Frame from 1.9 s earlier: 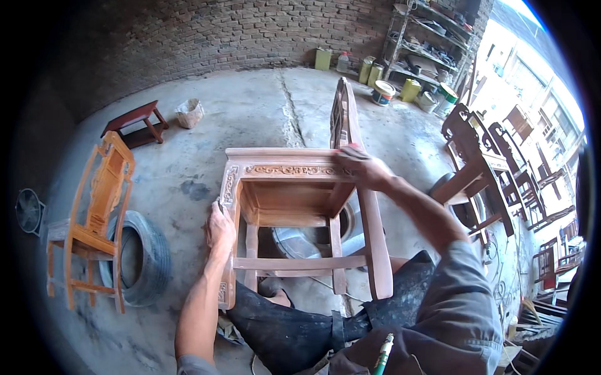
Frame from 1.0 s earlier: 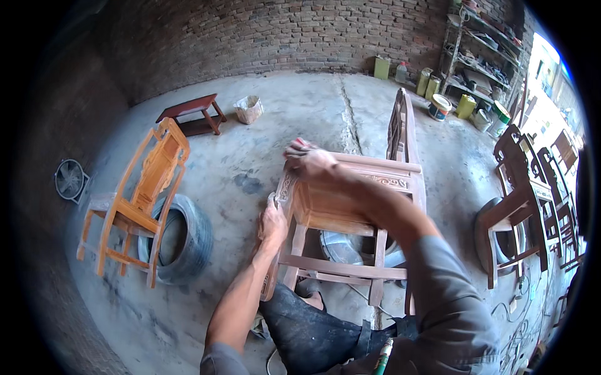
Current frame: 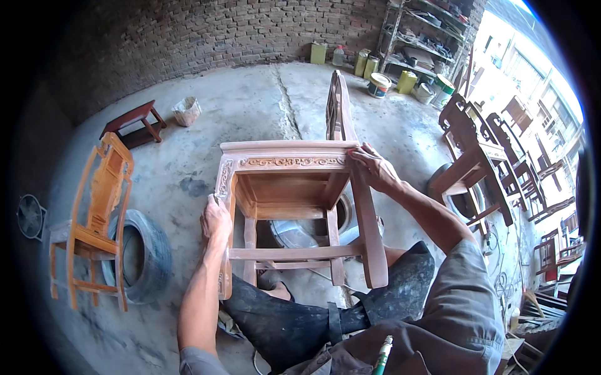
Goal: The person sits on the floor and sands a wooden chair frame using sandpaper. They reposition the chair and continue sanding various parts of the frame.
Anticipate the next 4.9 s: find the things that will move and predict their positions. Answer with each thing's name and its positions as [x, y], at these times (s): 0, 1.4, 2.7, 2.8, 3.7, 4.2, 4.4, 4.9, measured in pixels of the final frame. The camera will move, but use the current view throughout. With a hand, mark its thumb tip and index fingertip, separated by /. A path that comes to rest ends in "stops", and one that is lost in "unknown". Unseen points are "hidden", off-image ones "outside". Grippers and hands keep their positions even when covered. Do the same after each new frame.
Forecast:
red sanding pad: [360, 151] [323, 156] [247, 160] [239, 152] [236, 166] [226, 230] [229, 201] [220, 235]
grey-blue sandpaper sheet: hidden hidden [211, 200] [226, 196] [203, 256] hidden hidden hidden
left hand: [220, 199]/[217, 200] [220, 197]/[219, 199] [220, 199]/[218, 198] [226, 198]/[223, 197] [198, 254]/[206, 264] [236, 286]/[234, 284] [238, 282]/[237, 282] [239, 280]/[238, 281]
right hand: [357, 167]/[348, 154] [325, 176]/[312, 158] [247, 176]/[237, 163] [239, 166]/[230, 156] [239, 185]/[226, 177] [244, 237]/[220, 232] [243, 219]/[219, 210] [242, 252]/[217, 245]

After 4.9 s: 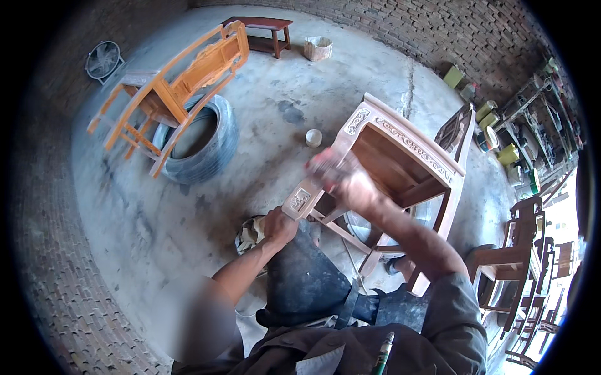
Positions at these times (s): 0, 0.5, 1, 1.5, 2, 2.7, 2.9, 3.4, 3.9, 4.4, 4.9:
red sanding pad: [321, 164] [293, 214] [324, 164] [334, 167] [351, 212] [363, 244] [346, 235] [357, 265] [365, 254] [373, 244] [380, 234]
grey-blue sandpaper sheet: hidden hidden hidden hidden [287, 209] [273, 213] [279, 211] [282, 209] [282, 208] [283, 208] [268, 211]
left hand: [295, 214]/[292, 214] [299, 217]/[295, 213] [292, 214]/[290, 210] [285, 216]/[283, 209] [281, 212]/[278, 205] [266, 216]/[260, 207] [270, 215]/[263, 204] [275, 209]/[267, 204] [278, 208]/[272, 209] [280, 209]/[272, 207] [262, 215]/[255, 210]
right hand: [327, 191]/[314, 170] [310, 234]/[284, 225] [330, 191]/[314, 171] [334, 191]/[326, 170] [349, 279]/[348, 265] [347, 250]/[352, 238] [334, 242]/[336, 232] [356, 277]/[354, 265] [357, 275]/[358, 268] [354, 298]/[352, 285] [378, 250]/[377, 235]

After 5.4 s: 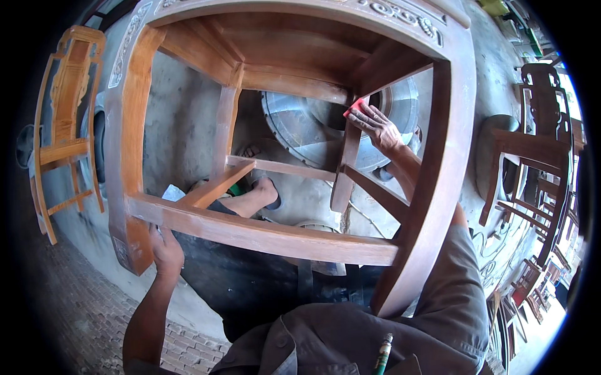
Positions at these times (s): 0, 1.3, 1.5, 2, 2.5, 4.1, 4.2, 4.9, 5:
unfinished carved wooden chair: [296, 70] [297, 71] [291, 69] [254, 80] [263, 75] [247, 94] [246, 91] [242, 79] [230, 79]
red sanding pad: [356, 109] [359, 104] [369, 125] [335, 173] [270, 259] [225, 179] [226, 172] [225, 145] [225, 123]
grey-blue sandpaper sheet: [173, 195] [174, 195] [176, 197] [190, 199] [259, 291] [390, 166] [390, 161] [389, 172] [386, 172]
left hand: [161, 222]/[161, 213] [164, 221]/[164, 212] [171, 222]/[164, 213] [181, 224]/[175, 210] [265, 300]/[267, 290] [230, 190]/[224, 175] [231, 186]/[225, 170] [231, 165]/[225, 147] [238, 145]/[230, 127]
right hand: [367, 127]/[351, 115] [362, 117]/[356, 102] [376, 139]/[373, 130] [279, 189]/[275, 179] [283, 269]/[287, 256] [432, 157]/[420, 137] [431, 158]/[419, 138] [425, 165]/[418, 149] [426, 171]/[418, 156]

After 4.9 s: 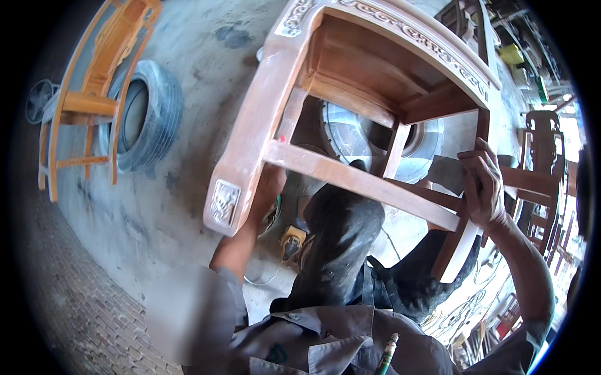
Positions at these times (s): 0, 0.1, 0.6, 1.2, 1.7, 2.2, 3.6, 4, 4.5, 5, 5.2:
unfinished carved wooden chair: [371, 84] [364, 80] [375, 77] [368, 84] [364, 97] [355, 99] [377, 95] [379, 86] [392, 87] [406, 92] [403, 89]
red sanding pad: [281, 141] [285, 121] [289, 106] [291, 97] [287, 122] [266, 184] [223, 173] [248, 77] [263, 17] [371, 8] [424, 42]
grey-blue sandpaper sheet: [446, 174] [446, 173] [443, 178] [445, 179] [446, 174] [447, 170] [436, 161] [433, 157] [437, 161] stops
left hand: [282, 160]/[281, 143] [292, 143]/[289, 126] [299, 113]/[299, 100] [298, 111]/[299, 99] [293, 143]/[292, 127] [274, 196]/[271, 182] [250, 209]/[237, 174] [280, 104]/[269, 71] [286, 34]/[286, 14] [380, 20]/[384, 22] [424, 51]/[426, 51]
right hand: [469, 171]/[466, 160] [470, 174]/[466, 164] [469, 181]/[465, 168] [471, 179]/[466, 167] [472, 173]/[467, 162] [474, 169]/[466, 157] [458, 163]/[455, 158] [452, 160]/[453, 156] [452, 162]/[453, 156] [448, 170]/[451, 166] [442, 166]/[446, 160]

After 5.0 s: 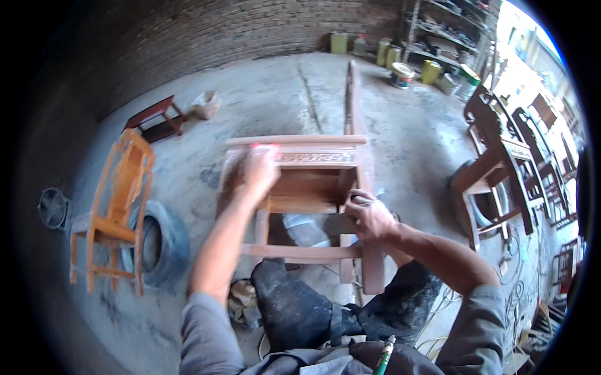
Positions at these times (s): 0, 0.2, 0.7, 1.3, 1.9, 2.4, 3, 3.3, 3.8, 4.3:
red sanding pad: [263, 149] [304, 148] [306, 152] [331, 154] [371, 170] [364, 130] [314, 220] [338, 208] [374, 190] [360, 141]
grey-blue sandpaper sheet: [340, 225] [336, 224] [332, 225] [338, 223] [338, 224] [330, 224] [334, 194] [358, 166] [375, 167] [294, 132]
left hand: [270, 154]/[275, 153] [305, 155]/[309, 153] [311, 156]/[315, 155] [341, 160]/[342, 160] [368, 170]/[372, 167] [360, 146]/[370, 141] [317, 182]/[322, 194] [357, 169]/[351, 170] [356, 186]/[359, 165] [297, 152]/[292, 138]
right hand: [349, 221]/[350, 218] [342, 221]/[343, 217] [343, 222]/[344, 216] [351, 217]/[352, 213] [346, 220]/[348, 215] [337, 221]/[341, 218] [356, 208]/[361, 209] [383, 163]/[376, 166] [385, 183]/[370, 187] [358, 135]/[364, 140]

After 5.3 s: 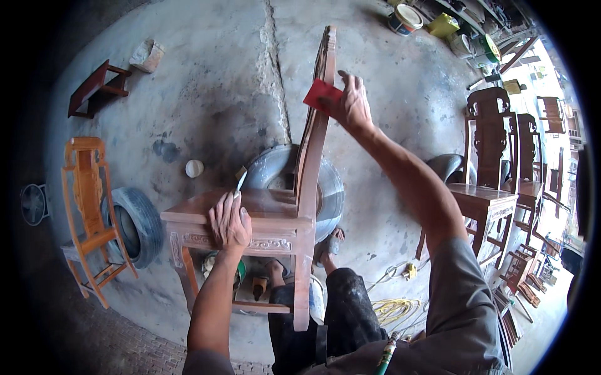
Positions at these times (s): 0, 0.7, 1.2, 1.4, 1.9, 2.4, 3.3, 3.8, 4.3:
unfinished carved wooden chair: [254, 239] [256, 233] [256, 238] [258, 233] [258, 239] [219, 265] [230, 243] [224, 246] [250, 226]
red sanding pad: [323, 97] [317, 106] [318, 61] [326, 58] [317, 121] [245, 173] hidden hidden hidden
grey-blue sandpaper sheet: [240, 181] [242, 181] [241, 184] [245, 178] [251, 173] [205, 241] [235, 272] [234, 271] [239, 332]
green bucket of sandpaper scraps: [224, 270] [224, 270] [224, 270] [224, 270] [224, 270] [224, 270] [224, 270] [224, 269] [229, 328]
left hand: [242, 210]/[238, 193] [244, 210]/[239, 193] [242, 212]/[238, 194] [243, 210]/[240, 192] [247, 202]/[242, 185] [236, 251]/[222, 252] [246, 269]/[255, 266] [249, 266]/[251, 263] [259, 325]/[260, 322]
right hand: [323, 97]/[337, 76] [339, 115]/[318, 102] [330, 70]/[324, 59] [335, 80]/[323, 66] [342, 142]/[316, 132] [250, 188]/[240, 170] [250, 160]/[229, 153] [239, 173]/[217, 165] [247, 137]/[231, 132]

